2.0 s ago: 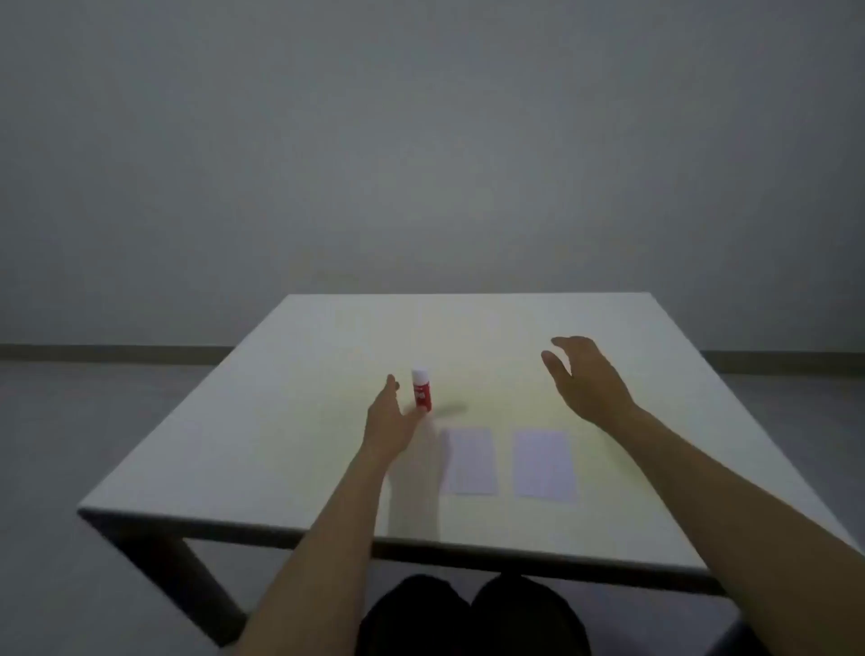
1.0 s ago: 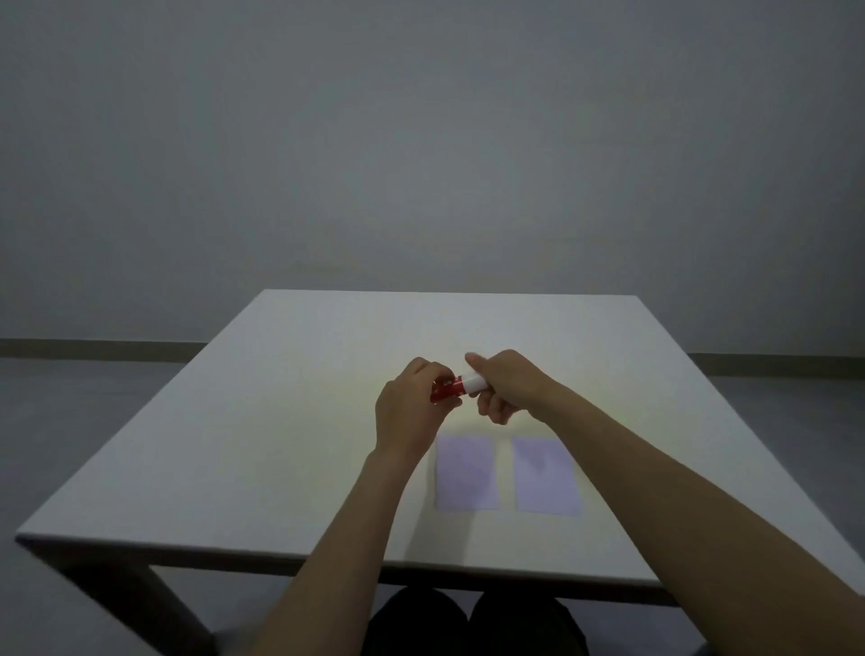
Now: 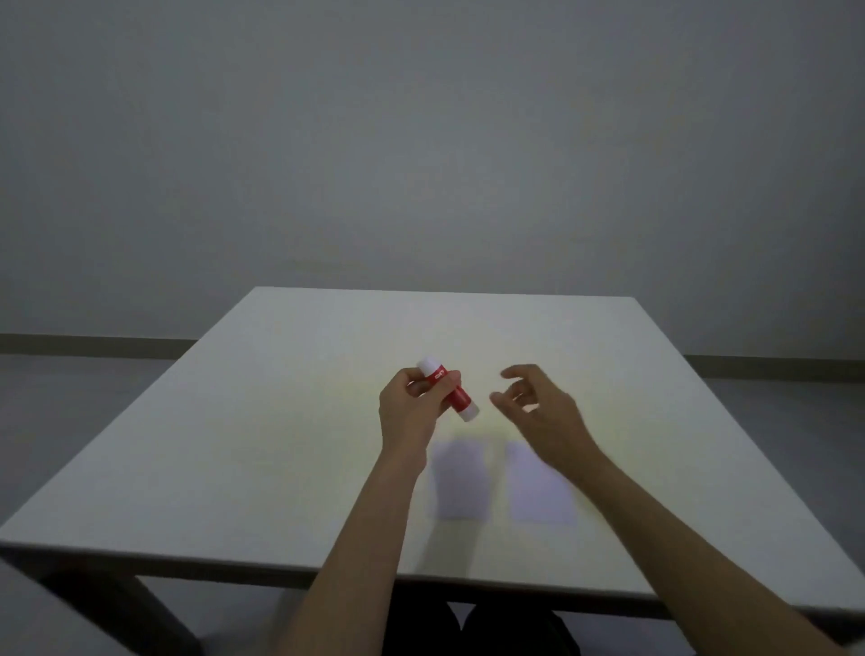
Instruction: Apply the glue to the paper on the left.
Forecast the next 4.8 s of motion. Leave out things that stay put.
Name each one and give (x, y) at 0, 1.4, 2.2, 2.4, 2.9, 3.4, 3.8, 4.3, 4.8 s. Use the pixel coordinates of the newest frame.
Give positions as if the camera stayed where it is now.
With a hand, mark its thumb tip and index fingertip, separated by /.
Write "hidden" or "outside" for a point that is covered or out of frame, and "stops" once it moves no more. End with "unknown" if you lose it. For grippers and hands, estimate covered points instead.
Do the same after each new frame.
red glue stick: (449, 390) (471, 408) (498, 399) (468, 426) (451, 462) (468, 464) (476, 497) (510, 505) (501, 446)
left hand: (454, 376)/(440, 377) (476, 398)/(460, 393) (434, 471)/(436, 412) (439, 495)/(439, 433) (435, 497)/(438, 435) (435, 498)/(438, 437) (437, 497)/(438, 436) (437, 499)/(438, 435) (440, 469)/(441, 425)
right hand: (491, 400)/(498, 380) (494, 399)/(492, 447) (505, 393)/(499, 397) (469, 424)/(472, 430) (447, 468)/(453, 467) (468, 467)/(469, 467) (473, 505)/(474, 496) (506, 511)/(505, 503) (513, 458)/(489, 454)

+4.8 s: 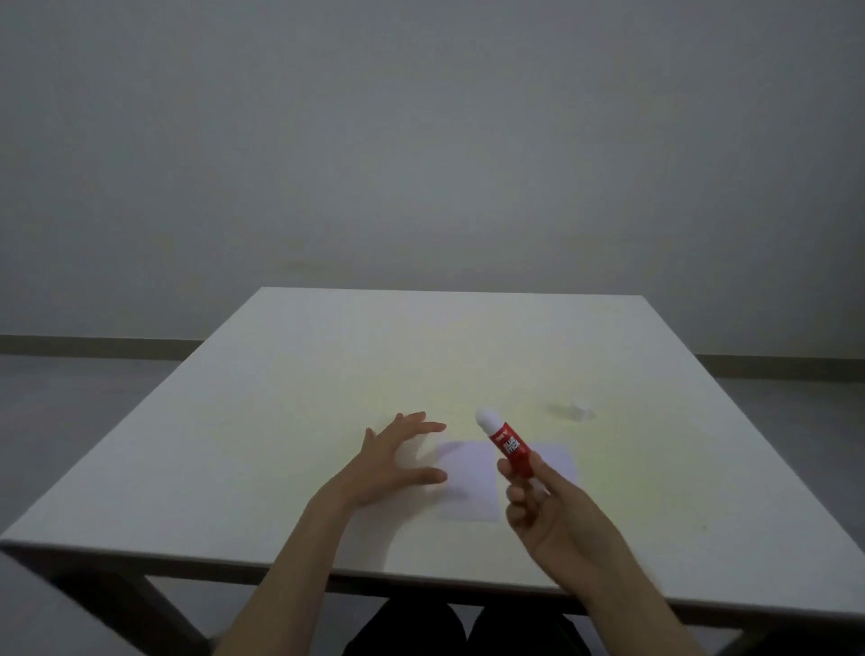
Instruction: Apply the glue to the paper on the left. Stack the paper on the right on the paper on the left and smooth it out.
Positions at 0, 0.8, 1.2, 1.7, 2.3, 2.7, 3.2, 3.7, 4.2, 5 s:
red glue stick: (511, 446) (398, 378) (402, 386) stops
white paper slip with printed text and logo: (468, 480) (468, 480) (462, 476) (461, 479) (502, 415) (517, 409) (556, 441) (554, 474) (555, 477) (555, 483)
left hand: (448, 469)/(449, 425) (394, 371)/(399, 379) (402, 381)/(395, 362) (409, 367)/(365, 334) (476, 430)/(484, 446) (485, 417)/(490, 424) (522, 435)/(528, 444) (520, 468)/(520, 477) (520, 471)/(517, 478) (544, 491)/(531, 431)
right hand: (522, 458)/(498, 454) (435, 525)/(444, 511) (424, 527)/(446, 511) (474, 541)/(460, 549) (546, 417)/(549, 402) (561, 431)/(552, 430) (587, 452)/(589, 464) (581, 491)/(587, 504) (588, 496)/(592, 510) (589, 493)/(601, 482)

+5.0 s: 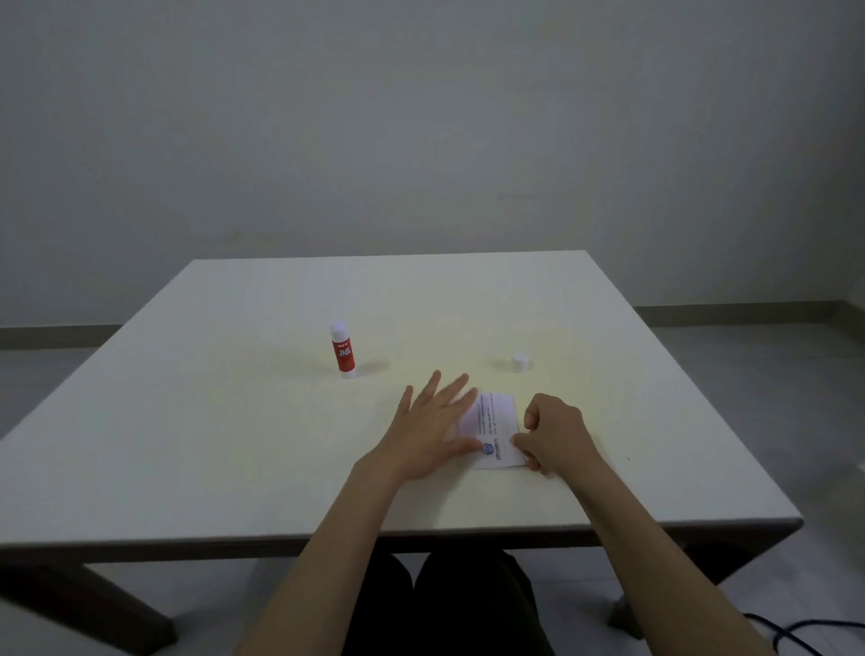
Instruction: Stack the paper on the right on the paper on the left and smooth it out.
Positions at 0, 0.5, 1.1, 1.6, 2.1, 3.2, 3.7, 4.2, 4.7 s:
white paper slip with printed text and logo: (491, 430) (467, 434) (447, 435) stops
left hand: (482, 440)/(472, 384) (457, 456)/(446, 394) (436, 456)/(427, 396) (446, 451)/(437, 393) (449, 449)/(435, 394) (444, 468)/(431, 403) (432, 453)/(431, 403) (436, 457)/(426, 396) (437, 457)/(426, 396)
right hand: (526, 438)/(535, 426) (505, 413)/(502, 408) (521, 446)/(506, 410) (486, 446)/(493, 425) (508, 475)/(489, 462) (485, 440)/(475, 419) (487, 445)/(466, 419) (470, 424)/(456, 386) (485, 498)/(461, 451)

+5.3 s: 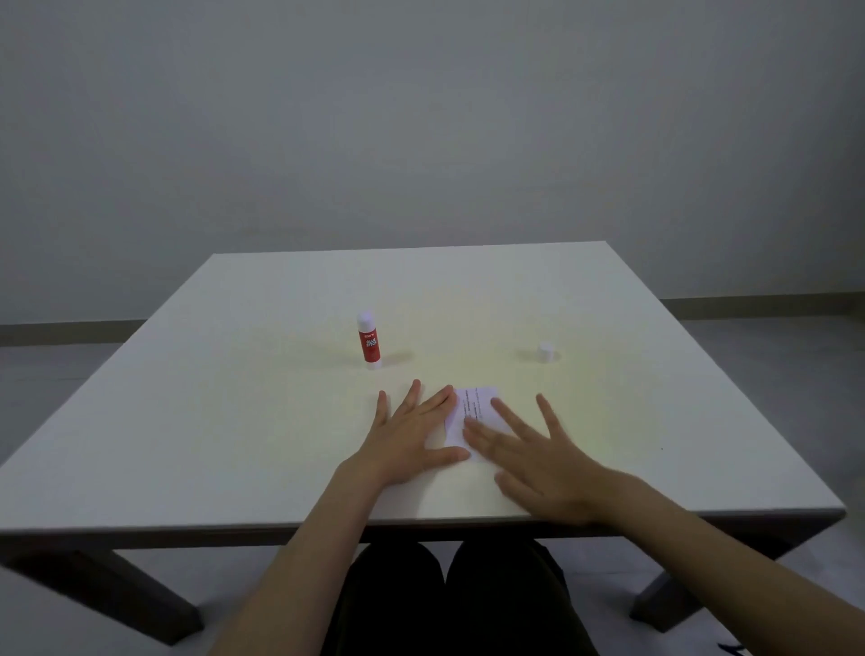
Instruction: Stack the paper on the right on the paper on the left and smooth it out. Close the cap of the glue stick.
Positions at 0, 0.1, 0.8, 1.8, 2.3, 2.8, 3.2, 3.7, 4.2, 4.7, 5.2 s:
red glue stick: (369, 341) (369, 341) (369, 341) (369, 341) (369, 341) (369, 341) (427, 334) (451, 332) (446, 342) (447, 348) (423, 332)
left hand: (466, 447)/(453, 386) (467, 448)/(453, 387) (467, 448)/(452, 384) (467, 451)/(450, 385) (467, 446)/(448, 383) (387, 338)/(344, 320) (422, 318)/(431, 312) (443, 308)/(460, 302) (448, 314)/(450, 303) (447, 323)/(450, 312) (417, 308)/(420, 307)
right hand: (493, 468)/(465, 421) (504, 475)/(470, 433) (522, 476)/(489, 430) (486, 455)/(458, 412) (490, 477)/(466, 424) (480, 428)/(449, 400) (482, 340)/(459, 348) (475, 334)/(451, 364) (470, 343)/(430, 376) (469, 351)/(425, 378) (449, 360)/(474, 323)

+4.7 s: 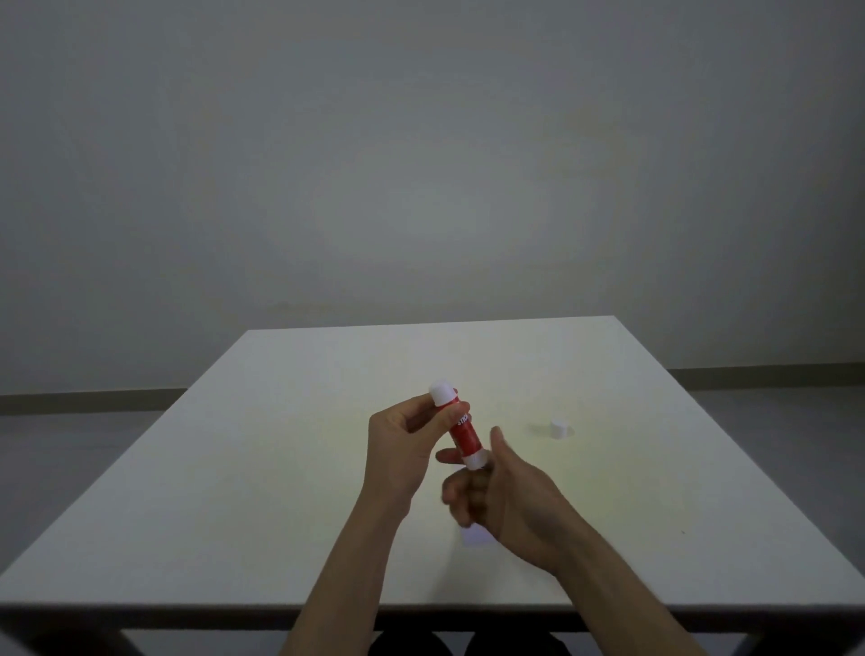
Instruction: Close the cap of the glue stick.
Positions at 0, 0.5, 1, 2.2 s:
red glue stick: (459, 426) (438, 411) (420, 433) (404, 411)
white glue stick cap: (560, 429) (543, 426) (524, 422) (402, 392)
left hand: (459, 403)/(462, 394) (432, 389)/(435, 389) (434, 435)/(435, 408) (423, 414)/(393, 410)
right hand: (481, 430)/(440, 455) (462, 437)/(485, 401) (524, 429)/(519, 414) (506, 421)/(494, 434)

